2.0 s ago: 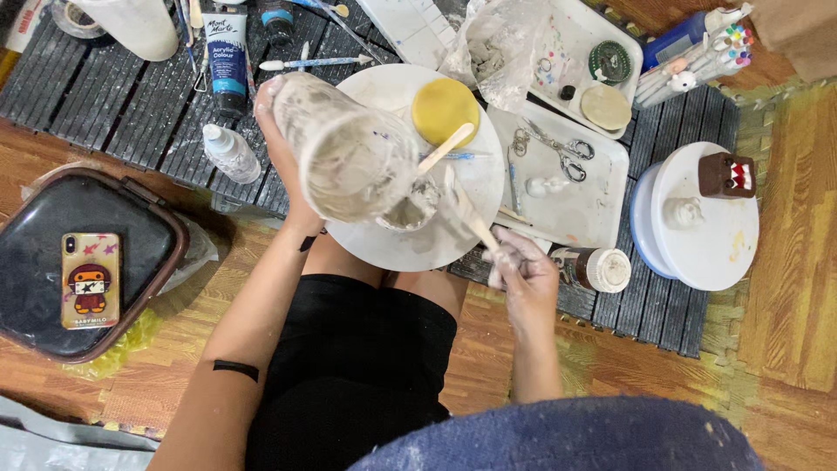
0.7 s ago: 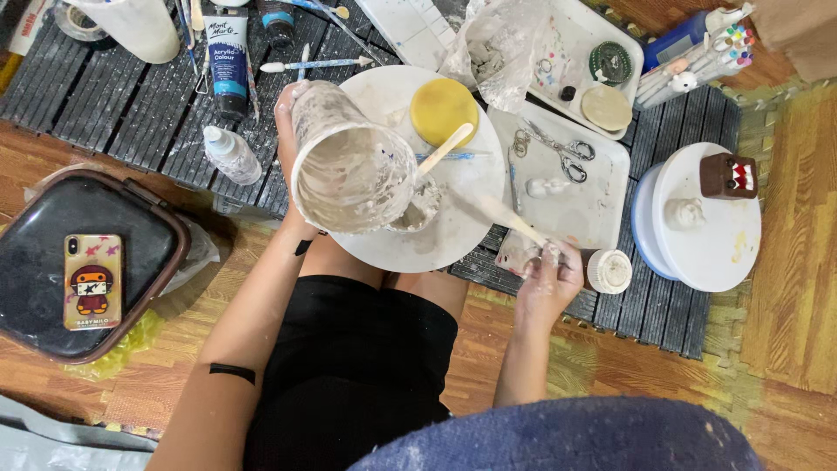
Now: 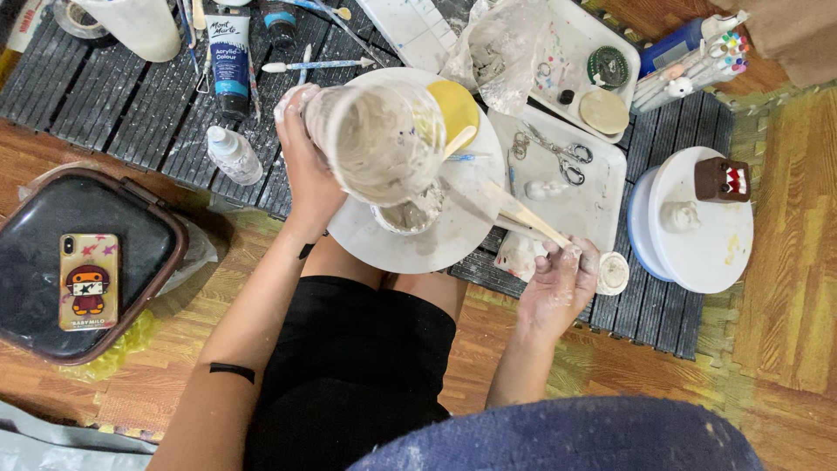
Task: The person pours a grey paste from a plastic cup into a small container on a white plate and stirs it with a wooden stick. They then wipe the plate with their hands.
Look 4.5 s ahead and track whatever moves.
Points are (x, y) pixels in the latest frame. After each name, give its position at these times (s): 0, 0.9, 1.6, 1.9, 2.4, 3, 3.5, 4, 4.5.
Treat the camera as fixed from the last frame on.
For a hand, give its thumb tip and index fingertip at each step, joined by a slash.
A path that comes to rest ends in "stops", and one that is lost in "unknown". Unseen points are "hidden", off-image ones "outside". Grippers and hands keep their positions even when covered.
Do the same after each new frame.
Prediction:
large clay-smeared plastic cup: (369, 137) (108, 98) (124, 86) (139, 86) (140, 72) stops
flat wooden stirring stick: (456, 144) (456, 144) (456, 144) (456, 144) (456, 144) (456, 144) (456, 144) (456, 144) (466, 183)
wooden clay knife: (526, 216) (492, 207) (404, 127) (259, 66) (367, 78) (377, 86) stops
round yellow sponge: (455, 113) (455, 113) (455, 113) (455, 113) (455, 113) (440, 117) (440, 120) (480, 25) (443, 37)
left hand: (377, 148)/(316, 90) (193, 162)/(134, 139) (161, 166)/(64, 120) (204, 151)/(100, 104) (185, 170)/(103, 139) (411, 263)/(381, 173) (408, 248)/(379, 164) stops
right hand: (571, 251)/(579, 241) (537, 236)/(540, 229) (485, 168)/(499, 154) (327, 53)/(334, 37) (417, 25)/(417, 14) (459, 122)/(475, 96) (449, 135)/(478, 84) (492, 41)/(513, 7) (465, 169)/(450, 160)

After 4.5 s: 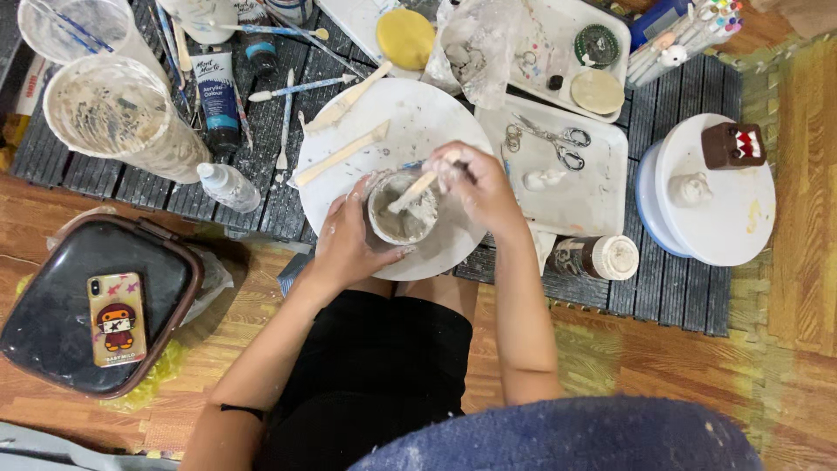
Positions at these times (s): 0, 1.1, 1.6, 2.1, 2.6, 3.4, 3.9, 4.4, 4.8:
flat wooden stirring stick: (418, 187) (438, 237) (447, 222) (424, 217) (436, 206) (459, 206) (456, 228) (451, 230) (467, 235)
left hand: (402, 254)/(365, 175) (404, 255)/(378, 186) (405, 250)/(360, 181) stops
right hand: (447, 167)/(430, 159) (482, 236)/(471, 232) (468, 228)/(457, 224) (457, 219)/(437, 213) (459, 204)/(440, 205) (512, 209)/(501, 212) (490, 248)/(487, 239) (498, 250)/(479, 245) (518, 253)/(508, 249)

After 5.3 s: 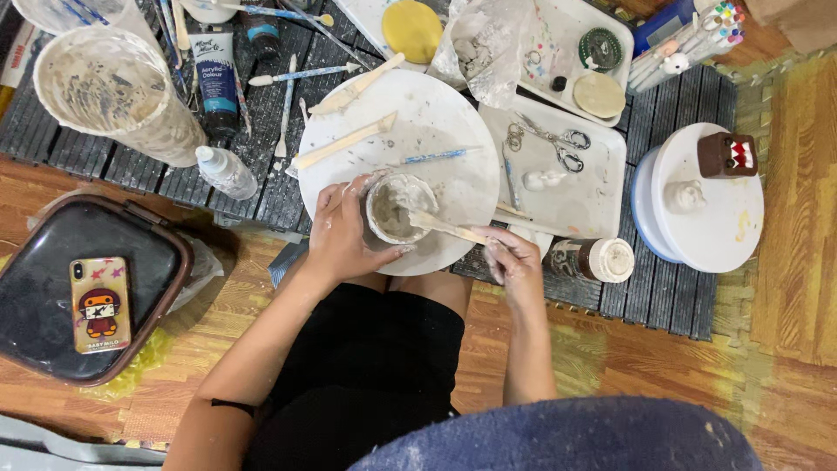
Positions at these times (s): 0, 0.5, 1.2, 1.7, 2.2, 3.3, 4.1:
flat wooden stirring stick: (452, 229) (487, 235) (419, 182) (417, 168) (465, 165) (491, 210) (510, 213)
left hand: (401, 248)/(365, 174) (401, 249)/(365, 172) (400, 257)/(354, 168) (403, 255)/(338, 165) (405, 253)/(347, 171) (395, 250)/(353, 166) (372, 250)/(355, 161)
right hand: (490, 242)/(480, 228) (525, 246)/(515, 237) (442, 161)/(437, 162) (434, 145)/(431, 146) (484, 147)/(486, 150) (516, 194)/(512, 194) (544, 196)/(534, 198)

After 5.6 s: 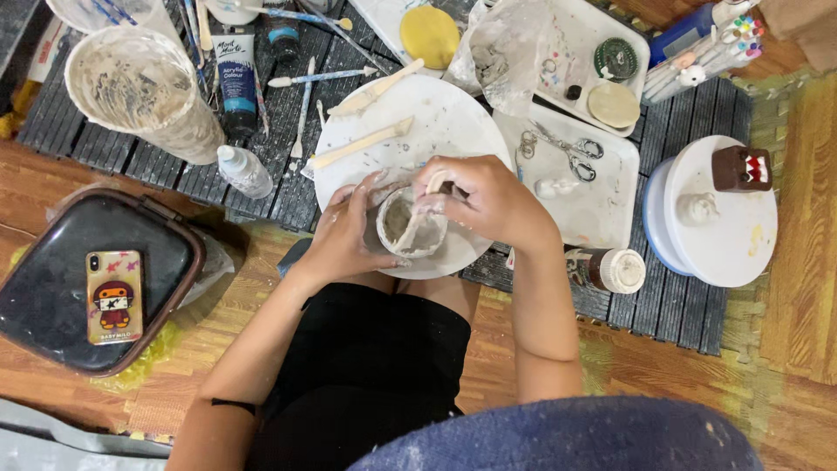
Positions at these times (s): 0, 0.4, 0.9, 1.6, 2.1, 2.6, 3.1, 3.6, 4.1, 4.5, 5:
flat wooden stirring stick: (418, 215) (405, 202) (444, 164) (427, 226) (450, 233) (488, 221) (445, 261) (464, 219) (452, 213) (440, 219) (435, 214)
left hand: (396, 267)/(377, 171) (395, 264)/(373, 168) (404, 259)/(366, 179) (403, 261)/(368, 184) (403, 258)/(368, 187) (404, 257)/(370, 188) (406, 256)/(375, 186) (403, 256)/(372, 187) (400, 258)/(374, 182) (401, 257)/(377, 187) (404, 257)/(368, 183)
right hand: (428, 202)/(426, 193) (411, 188)/(410, 178) (457, 140)/(463, 140) (435, 218)/(428, 214) (453, 224)/(455, 222) (511, 205)/(494, 213) (463, 279)/(461, 272) (472, 227)/(472, 222) (457, 217)/(458, 215) (445, 205)/(444, 205) (445, 203)/(436, 198)

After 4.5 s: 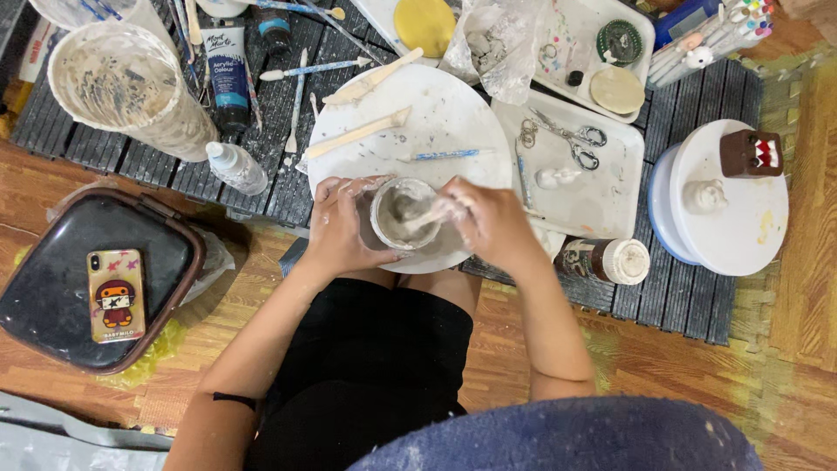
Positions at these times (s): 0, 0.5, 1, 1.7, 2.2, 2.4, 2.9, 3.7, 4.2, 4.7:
small container of grey paste: (405, 213) (405, 214) (405, 215) (368, 164) (323, 92) (312, 112) (358, 81) (341, 36) (319, 37) (323, 28)
flat wooden stirring stick: (433, 216) (427, 210) (438, 193) outside stops
wooden clay knife: (374, 76) (374, 76) (374, 76) (374, 76) (374, 76) (369, 62) (376, 57) (386, 51) stops
blue-handled sculpting tool: (447, 154) (447, 154) (447, 154) (445, 166) (435, 122) (407, 84) (451, 162) stops
left hand: (399, 253)/(372, 182) (403, 253)/(364, 179) (400, 253)/(365, 179) (385, 207)/(319, 120) (354, 128)/(272, 58) (346, 150)/(255, 87) (383, 124)/(298, 28) (374, 77)/outside (353, 66)/(266, 5) (372, 101)/(350, 50)
right hand: (442, 200)/(441, 199) (442, 198)/(432, 193) (454, 194)/(438, 189) (464, 182)/(468, 166) (452, 139)/(455, 127) (420, 98)/(420, 81) (475, 184)/(477, 162) (466, 200)/(473, 169) (478, 210)/(472, 172) (480, 199)/(474, 175)

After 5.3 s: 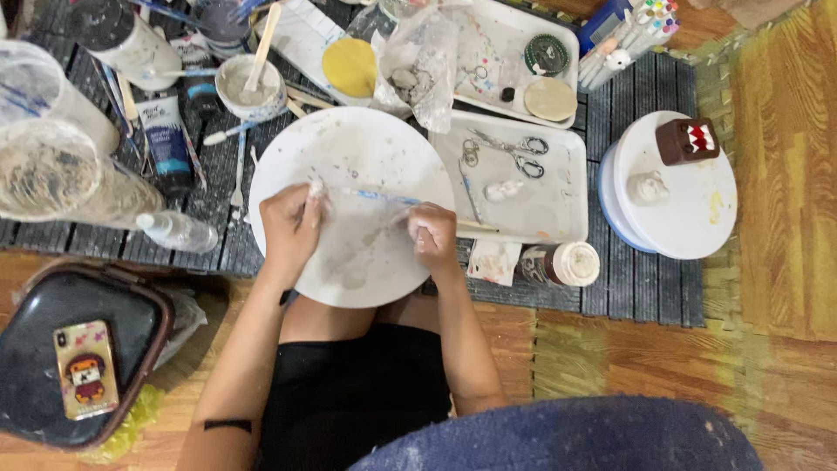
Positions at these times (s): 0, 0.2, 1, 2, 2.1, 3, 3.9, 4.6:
left hand: (319, 189)/(323, 201) (312, 185)/(324, 183) (315, 206)/(325, 209) (413, 260)/(418, 244) (408, 257)/(410, 241) (333, 233)/(352, 221) (316, 224)/(317, 216) (349, 195)/(344, 178)
right hand: (420, 225)/(419, 234) (417, 216)/(407, 222) (443, 206)/(436, 221) (426, 208)/(416, 208) (426, 208)/(415, 208) (376, 231)/(379, 209) (424, 220)/(418, 203) (426, 227)/(419, 211)

